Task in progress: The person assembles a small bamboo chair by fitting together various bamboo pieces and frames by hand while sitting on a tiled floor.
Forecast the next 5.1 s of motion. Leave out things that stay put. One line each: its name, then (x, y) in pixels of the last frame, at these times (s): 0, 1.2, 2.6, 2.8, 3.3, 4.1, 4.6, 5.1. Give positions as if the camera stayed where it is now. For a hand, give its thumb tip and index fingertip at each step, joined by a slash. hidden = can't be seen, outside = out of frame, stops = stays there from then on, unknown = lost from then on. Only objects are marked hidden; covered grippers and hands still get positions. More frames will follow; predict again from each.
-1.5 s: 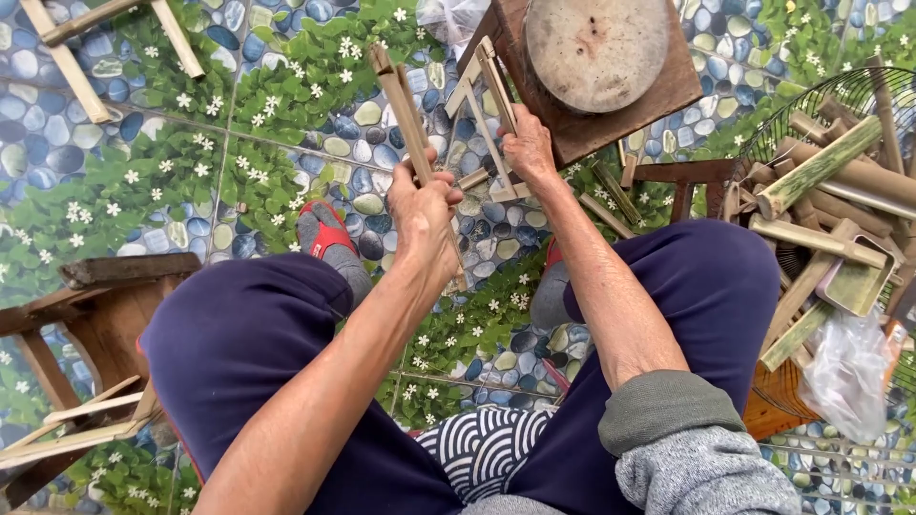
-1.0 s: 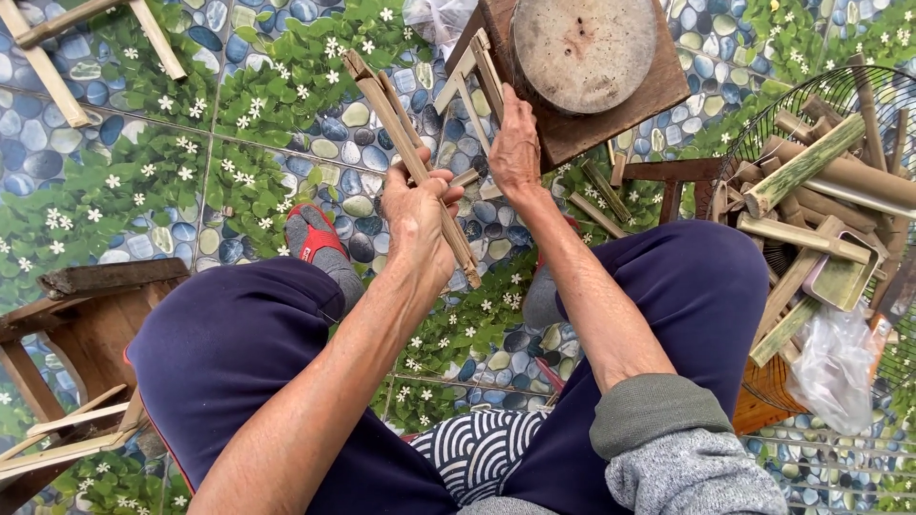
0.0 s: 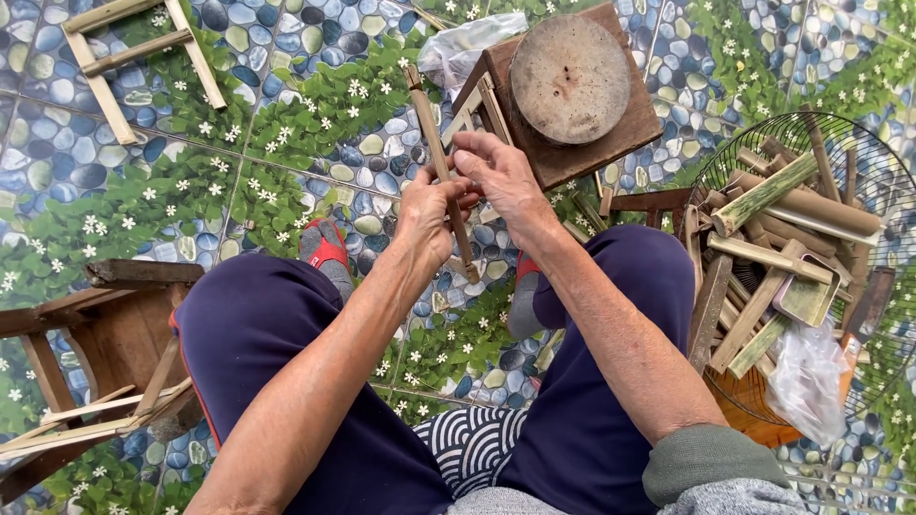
bamboo frame with brown rail: (441, 172) (440, 143) (461, 146) (460, 146) (457, 149) (448, 152) (440, 160) (440, 167)
left hand: (469, 191)/(454, 158) (465, 159)/(452, 130) (457, 134)/(473, 139) (457, 133)/(471, 139) (453, 135)/(467, 141) (442, 135)/(455, 135) (435, 149)/(444, 149) (438, 155)/(443, 150)
right hand: (457, 155)/(455, 140) (474, 127)/(460, 114) (467, 128)/(457, 116) (465, 126)/(455, 113) (463, 133)/(452, 120) (470, 139)/(459, 122) (448, 159)/(441, 137) (446, 172)/(439, 146)

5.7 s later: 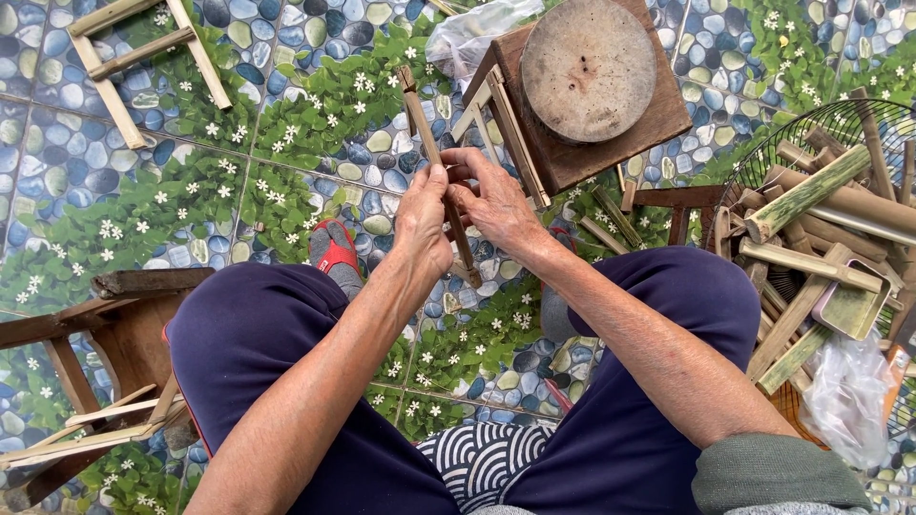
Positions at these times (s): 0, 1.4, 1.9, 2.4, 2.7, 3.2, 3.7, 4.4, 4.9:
bamboo frame with brown rail: (439, 177) (425, 174) (424, 203) (425, 201) (419, 195) (416, 192) (409, 190) (416, 195) (417, 195)
left hand: (439, 165)/(445, 157) (437, 169)/(439, 161) (433, 200)/(432, 191) (435, 201)/(432, 191) (428, 201)/(427, 186) (427, 202)/(417, 185) (417, 198)/(399, 179) (422, 196)/(415, 188) (427, 198)/(422, 190)
right hand: (443, 184)/(435, 157) (514, 120)/(501, 86) (582, 97)/(587, 58) (614, 82)/(623, 49) (616, 87)/(617, 57) (627, 86)/(628, 56) (623, 83)/(612, 61) (598, 90)/(608, 64) (611, 91)/(637, 66)

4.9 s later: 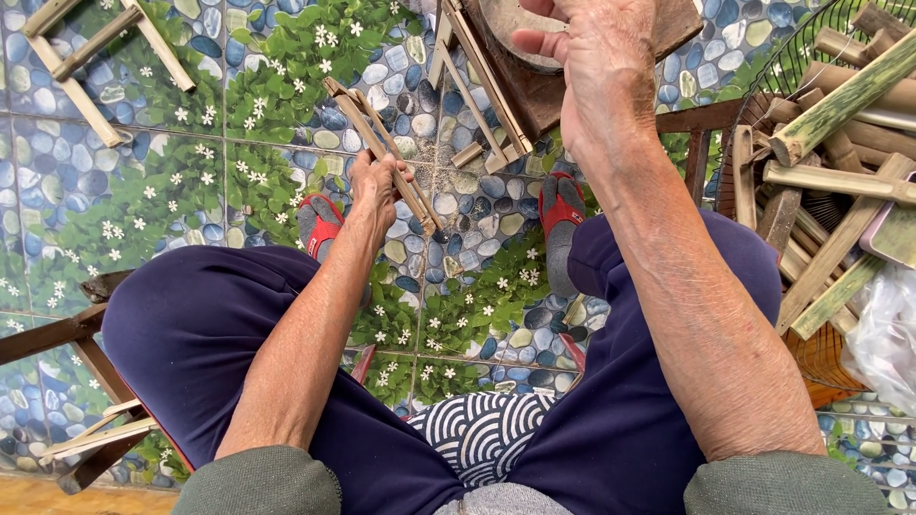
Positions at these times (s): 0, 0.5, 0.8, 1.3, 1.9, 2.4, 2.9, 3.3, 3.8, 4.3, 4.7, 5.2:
right hand: outside outside outside outside outside (530, 4)/outside (524, 10)/outside (505, 5)/outside (512, 6)/outside (518, 9)/outside (566, 2)/outside outside

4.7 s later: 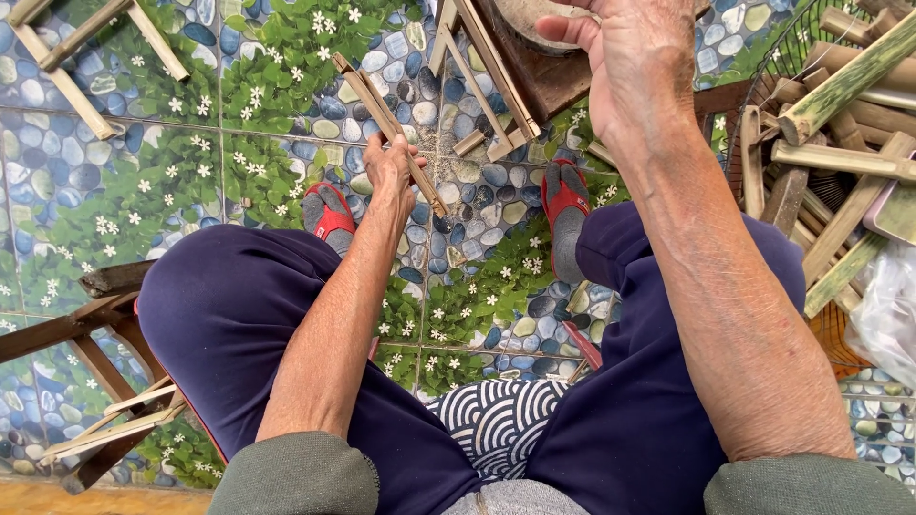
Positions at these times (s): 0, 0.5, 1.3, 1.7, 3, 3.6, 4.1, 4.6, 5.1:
bamboo frame with brown rail: (391, 136) (391, 145) (393, 112) stops
left hand: (398, 139)/(397, 127) (398, 154)/(398, 141) (394, 95)/(404, 112) (388, 92)/(397, 112) (414, 92)/(403, 100) stops
right hand: outside outside (416, 145)/(423, 135) (413, 150)/(417, 142) (404, 163)/(414, 142) (404, 162)/(414, 147) (408, 158)/(419, 151) (409, 159)/(424, 152) (410, 158)/(427, 152)

